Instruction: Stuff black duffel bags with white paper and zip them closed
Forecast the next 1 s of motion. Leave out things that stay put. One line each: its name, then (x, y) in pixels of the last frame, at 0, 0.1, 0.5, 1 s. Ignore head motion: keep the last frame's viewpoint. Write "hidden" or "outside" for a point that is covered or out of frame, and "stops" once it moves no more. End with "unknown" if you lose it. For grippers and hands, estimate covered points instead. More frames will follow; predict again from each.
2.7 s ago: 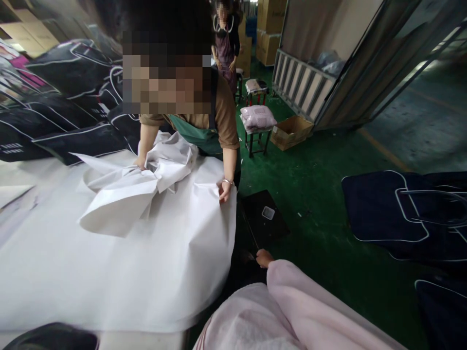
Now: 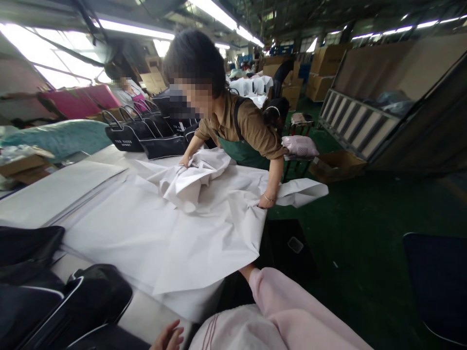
large white paper sheet: hidden hidden (167, 248) (186, 240)

